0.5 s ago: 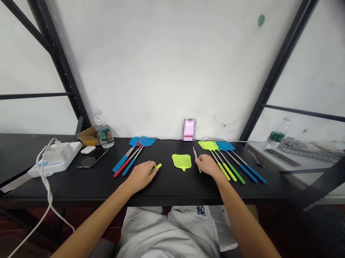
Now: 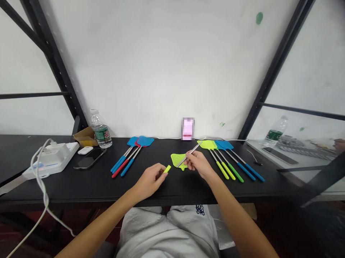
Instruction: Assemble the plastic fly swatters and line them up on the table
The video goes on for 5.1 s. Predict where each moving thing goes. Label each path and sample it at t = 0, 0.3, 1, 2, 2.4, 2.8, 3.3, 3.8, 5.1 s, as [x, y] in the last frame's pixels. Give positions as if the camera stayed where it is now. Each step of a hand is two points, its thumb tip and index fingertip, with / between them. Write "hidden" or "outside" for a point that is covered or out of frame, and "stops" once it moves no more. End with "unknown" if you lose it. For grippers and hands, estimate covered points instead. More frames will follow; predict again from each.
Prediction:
lime green handle grip: [166, 171] [167, 173] [168, 175] [163, 175] [159, 171] [158, 171] [158, 171] [159, 172] [162, 174]
silver metal rod: [189, 155] [185, 157] [185, 155] [180, 161] [172, 155] [171, 156] [172, 156] [172, 156] [177, 161]
lime green swatter head: [180, 161] [180, 161] [180, 161] [180, 161] [180, 161] [182, 164] [189, 168] [190, 159] [197, 144]
left hand: [166, 172]/[166, 174] [168, 175]/[168, 178] [168, 177]/[169, 179] [167, 174]/[166, 181] [163, 169]/[159, 176] [163, 169]/[158, 176] [163, 169]/[159, 176] [163, 170]/[159, 177] [165, 173]/[164, 179]
right hand: [186, 153]/[187, 157] [183, 154]/[183, 158] [182, 155]/[182, 159] [173, 167]/[170, 170] [180, 162]/[180, 161] [178, 165]/[184, 165] [181, 170]/[194, 159] [187, 157]/[191, 156] [205, 142]/[201, 144]

